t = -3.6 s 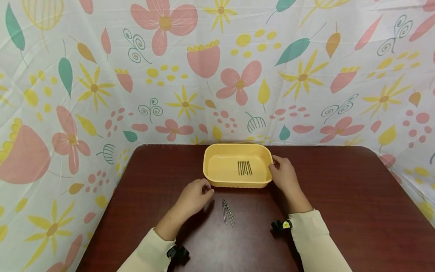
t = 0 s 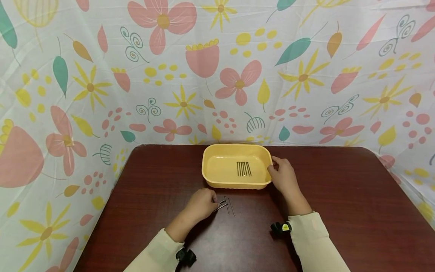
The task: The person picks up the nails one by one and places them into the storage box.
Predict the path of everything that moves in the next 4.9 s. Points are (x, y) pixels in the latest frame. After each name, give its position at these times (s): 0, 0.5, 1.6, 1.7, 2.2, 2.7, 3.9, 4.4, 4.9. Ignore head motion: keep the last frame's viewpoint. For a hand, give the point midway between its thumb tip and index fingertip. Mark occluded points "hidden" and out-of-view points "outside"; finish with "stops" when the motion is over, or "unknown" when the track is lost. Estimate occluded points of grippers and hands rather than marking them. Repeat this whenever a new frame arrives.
thin metal nail: hidden (219, 201) (226, 167) (226, 166) (228, 163) (231, 166) (230, 170) stops
left hand: (223, 206) (223, 204) (233, 169) (234, 167) stops

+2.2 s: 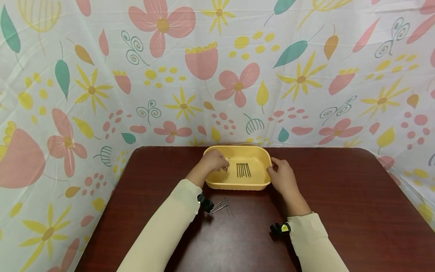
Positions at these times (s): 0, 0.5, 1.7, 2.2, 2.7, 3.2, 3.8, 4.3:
left hand: (235, 167) (235, 168) (235, 169) (236, 168) (235, 168) (235, 166) (231, 159) (224, 176)

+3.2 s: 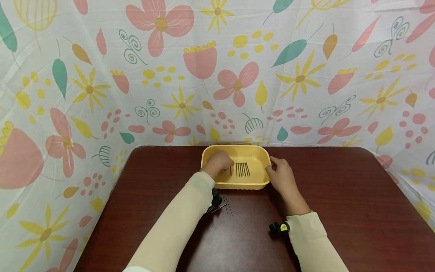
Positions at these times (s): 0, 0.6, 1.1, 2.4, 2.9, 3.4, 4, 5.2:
thin metal nail: hidden (213, 207) (213, 207) (218, 203) (218, 203) (219, 203) (226, 177) (224, 160)
left hand: (234, 165) (230, 158) (223, 176) (216, 208) (216, 208) (218, 207) (229, 183) (229, 167)

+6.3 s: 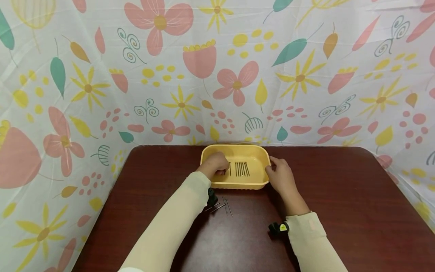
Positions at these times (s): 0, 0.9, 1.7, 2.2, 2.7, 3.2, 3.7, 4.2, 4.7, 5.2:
left hand: (231, 170) (233, 171) (234, 172) (232, 167) (227, 161) (226, 183) (221, 203) (216, 208) (217, 209) (216, 205)

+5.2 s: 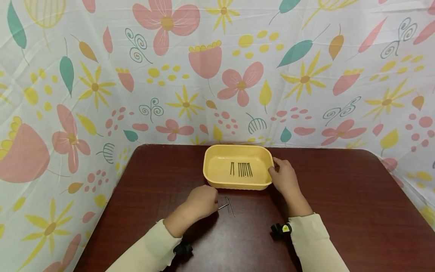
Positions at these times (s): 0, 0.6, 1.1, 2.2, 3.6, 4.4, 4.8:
thin metal nail: (219, 200) (223, 182) (227, 167) (227, 165) (228, 171) stops
left hand: (219, 205) (224, 188) (232, 170) stops

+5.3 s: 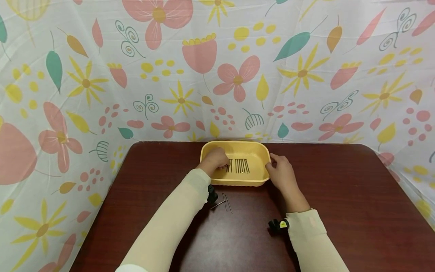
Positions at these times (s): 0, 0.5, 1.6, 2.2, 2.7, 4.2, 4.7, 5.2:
left hand: (233, 166) (234, 166) (232, 165) (231, 158) (234, 165) (221, 208) (220, 209) (224, 205)

